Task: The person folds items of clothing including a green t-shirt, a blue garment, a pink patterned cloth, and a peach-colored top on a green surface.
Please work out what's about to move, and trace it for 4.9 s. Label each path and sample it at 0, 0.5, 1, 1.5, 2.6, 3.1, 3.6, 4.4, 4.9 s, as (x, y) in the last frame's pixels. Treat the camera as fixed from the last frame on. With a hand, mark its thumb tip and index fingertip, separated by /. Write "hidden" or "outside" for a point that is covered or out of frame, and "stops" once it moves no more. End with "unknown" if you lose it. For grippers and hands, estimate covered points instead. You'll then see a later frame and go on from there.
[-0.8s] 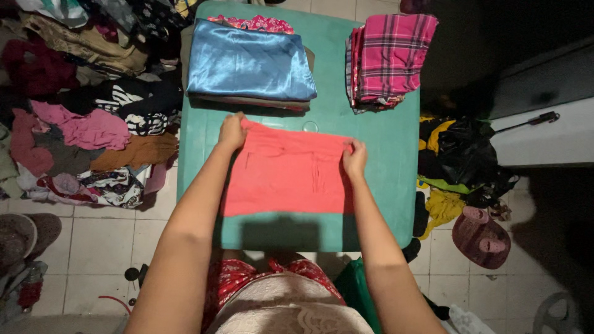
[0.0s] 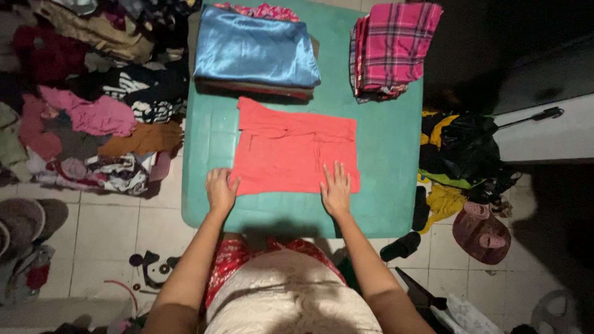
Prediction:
peach t-shirt with white lettering: (297, 151) (297, 146) (292, 147) (288, 152) (272, 151) (267, 147) (266, 147) (272, 145) (266, 147)
left hand: (239, 179)/(230, 171) (233, 165)/(227, 159) (325, 193)/(322, 192) (344, 181)/(343, 171) (253, 178)/(247, 180) (239, 176)/(231, 174) (279, 188)/(277, 166) (271, 150)/(269, 142) (292, 128)/(300, 122)
right hand: (321, 183)/(326, 165) (302, 177)/(303, 159) (365, 143)/(369, 139) (343, 135)/(350, 139) (267, 120)/(267, 113) (256, 109)/(255, 104) (249, 137)/(240, 120) (299, 149)/(315, 147) (281, 175)/(298, 172)

